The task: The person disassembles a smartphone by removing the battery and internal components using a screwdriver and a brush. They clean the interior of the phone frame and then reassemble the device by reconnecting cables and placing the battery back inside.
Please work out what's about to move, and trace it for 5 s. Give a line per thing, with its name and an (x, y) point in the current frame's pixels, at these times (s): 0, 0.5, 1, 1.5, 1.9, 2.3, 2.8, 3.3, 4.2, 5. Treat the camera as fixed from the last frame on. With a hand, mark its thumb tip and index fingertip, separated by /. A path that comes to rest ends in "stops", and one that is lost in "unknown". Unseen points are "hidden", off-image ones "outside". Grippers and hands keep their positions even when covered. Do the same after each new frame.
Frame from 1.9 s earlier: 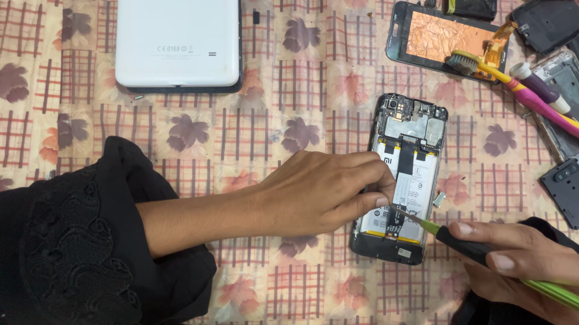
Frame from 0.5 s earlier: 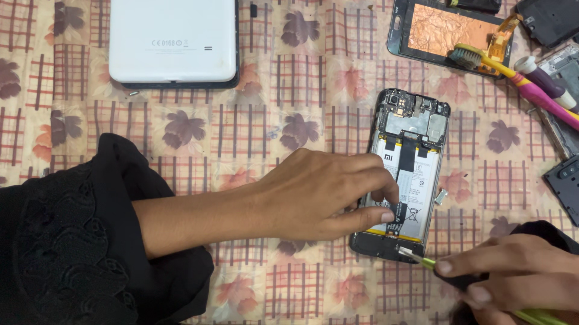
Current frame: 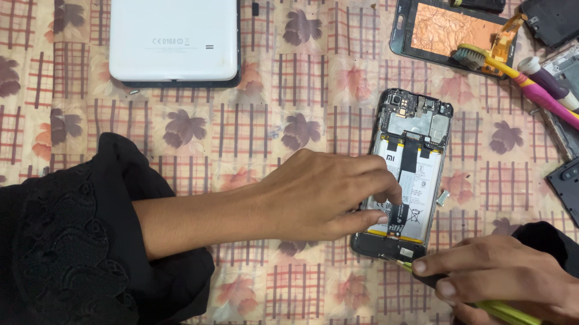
green and black screwdriver: (472, 301) (460, 311) (464, 293) (466, 304) (470, 288) (470, 288) (462, 314) (469, 304) (457, 308) (544, 174)
left hand: (373, 221)/(382, 198) (376, 217)/(382, 198) (376, 215)/(379, 198) (380, 215)/(386, 198) (379, 215)/(384, 198) (380, 217)/(384, 198) (378, 217)/(383, 198) (377, 217)/(382, 198) (375, 214)/(381, 197) (372, 222)/(389, 187)
right hand: (445, 289)/(460, 279) (432, 301)/(440, 271) (449, 304)/(416, 283) (431, 304)/(427, 264) (444, 306)/(435, 270) (426, 294)/(427, 281) (442, 302)/(423, 285) (428, 310)/(425, 272) (447, 296)/(427, 277) (488, 169)/(515, 164)

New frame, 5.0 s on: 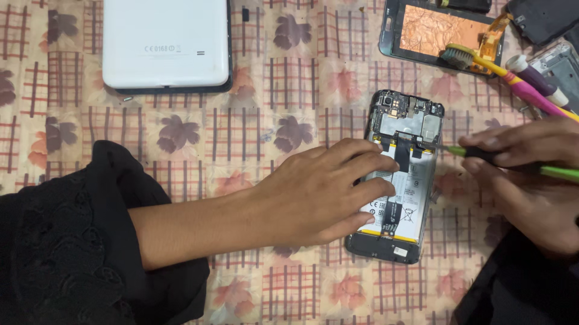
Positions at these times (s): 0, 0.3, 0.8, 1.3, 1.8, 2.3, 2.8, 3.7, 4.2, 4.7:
green and black screwdriver: (534, 169) (506, 183) (496, 186) (499, 185) (498, 184) (486, 191) (519, 183) (504, 195) (534, 188) (496, 189)
left hand: (367, 222)/(383, 187) (369, 217)/(376, 154) (366, 216)/(377, 141) (366, 219)/(379, 140) (366, 218)/(380, 141) (367, 218)/(378, 140) (362, 220)/(379, 140) (367, 222)/(379, 139) (370, 206)/(379, 135) (371, 212)/(383, 133)
right hand: (479, 166)/(505, 161) (451, 177)/(460, 178) (449, 167)/(435, 160) (455, 164)/(439, 162) (453, 163)/(434, 164) (437, 174)/(427, 165) (471, 166)/(457, 164) (444, 180)/(445, 166) (493, 191)/(456, 158) (443, 169)/(458, 154)

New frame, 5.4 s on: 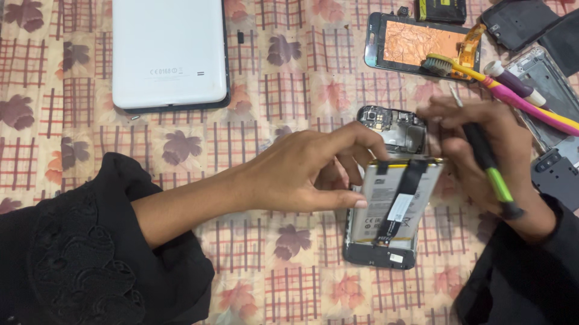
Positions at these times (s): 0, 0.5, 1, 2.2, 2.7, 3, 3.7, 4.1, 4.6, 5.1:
green and black screwdriver: (487, 162) (460, 164) (505, 178) (472, 208) (445, 255) (504, 222) (471, 202) (478, 252) (468, 259) (421, 240)
opened smartphone frame: (386, 187) (384, 188) (381, 191) (381, 191) (385, 179) (378, 177) (375, 174) (374, 170) (375, 167) (371, 165)
white phone battery with yellow edges: (394, 201) (310, 124) (339, 103) (303, 95) (284, 97) stops
phone motherboard: (393, 130) (391, 131) (413, 137) (286, 104) (267, 108) stops
left hand: (361, 199)/(377, 155) (290, 93)/(288, 69) (320, 99)/(336, 87) (283, 72)/(275, 60) (362, 256)/(379, 180) (354, 263)/(367, 194) (328, 147)/(336, 117) (356, 267)/(383, 200) (357, 256)/(384, 199) (354, 254)/(382, 192)
right hand: (443, 148)/(456, 121) (406, 155)/(439, 122) (453, 146)/(492, 132) (421, 211)/(416, 189) (393, 270)/(397, 232) (493, 252)/(460, 212) (436, 233)/(516, 155) (456, 265)/(445, 235) (455, 262)/(451, 233) (427, 268)/(418, 250)

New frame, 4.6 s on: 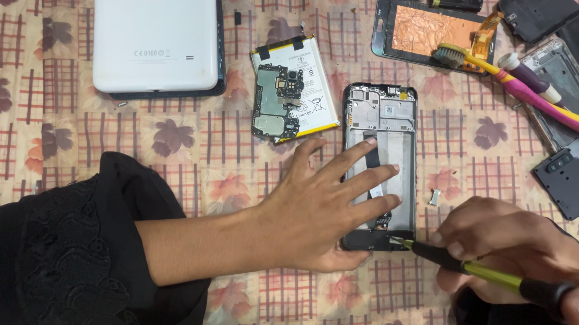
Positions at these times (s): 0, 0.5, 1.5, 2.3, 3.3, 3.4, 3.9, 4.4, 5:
green and black screwdriver: (475, 269) (429, 251) (441, 250) (439, 217) (458, 242) (442, 245) (455, 233) (446, 233) (442, 234)
opened smartphone frame: (380, 167) (376, 164) (369, 150) (368, 147) (371, 148) (372, 147) (372, 149) (368, 152) (367, 155)
left hand: (357, 259)/(388, 202) (354, 256)/(387, 194) (349, 242)/(373, 176) (346, 237)/(372, 174) (355, 237)/(374, 172) (353, 240)/(376, 172) (352, 239)/(376, 174) (352, 237)/(375, 177) (349, 242)/(373, 178)
right hand: (460, 271)/(458, 241) (434, 279)/(427, 263) (458, 282)/(399, 250) (425, 240)/(469, 208) (447, 251)/(448, 244) (460, 249)/(443, 234) (426, 236)/(462, 207) (422, 237)/(516, 234) (427, 235)/(513, 228)

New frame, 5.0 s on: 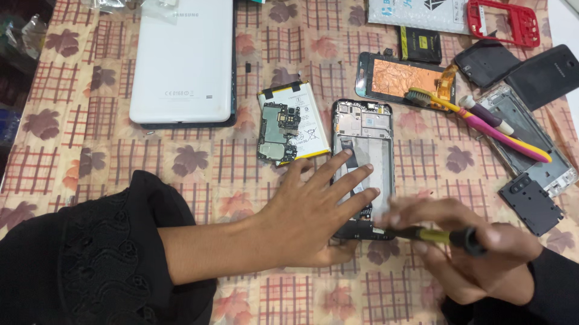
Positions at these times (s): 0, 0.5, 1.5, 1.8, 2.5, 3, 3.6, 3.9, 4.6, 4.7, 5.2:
green and black screwdriver: (430, 235) (427, 240) (430, 246) (421, 237) (430, 252) (426, 250) (421, 249) (423, 247) (413, 251) (417, 252) (418, 250)
right hand: (418, 239)/(486, 223) (414, 248)/(484, 242) (426, 257)/(474, 239) (412, 255)/(464, 232) (416, 256)/(420, 231) (412, 259)/(414, 234) (404, 266)/(439, 248) (413, 259)/(441, 242) (395, 275)/(446, 261) (407, 257)/(431, 246) (415, 265)/(443, 248)

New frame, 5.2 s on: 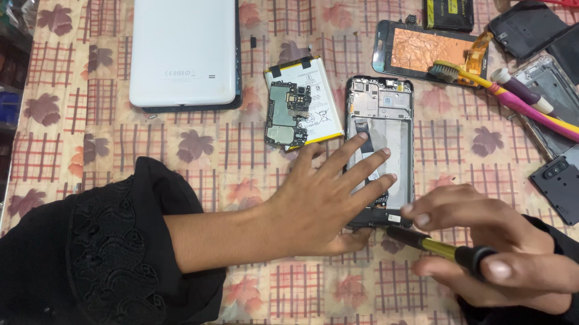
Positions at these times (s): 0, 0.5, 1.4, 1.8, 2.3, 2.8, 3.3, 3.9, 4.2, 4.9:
green and black screwdriver: (434, 246) (443, 245) (486, 239) (497, 233) (462, 220) (462, 220) (447, 236) (450, 228) (450, 222) (455, 230)
left hand: (363, 238)/(386, 178) (366, 236)/(386, 177) (384, 245)/(393, 187) (383, 223)/(366, 212) (341, 208)/(314, 218) (348, 206)/(325, 215) (362, 205)/(335, 212) (362, 207)/(352, 204) (356, 231)/(361, 188) (357, 242)/(363, 206)
right hand: (430, 260)/(463, 246) (437, 257)/(467, 250) (456, 238)/(456, 215) (484, 228)/(492, 208) (438, 225)/(492, 189) (437, 232)/(438, 207) (439, 252)/(481, 240) (425, 241)/(510, 231) (429, 248)/(510, 223) (440, 239)/(498, 218)

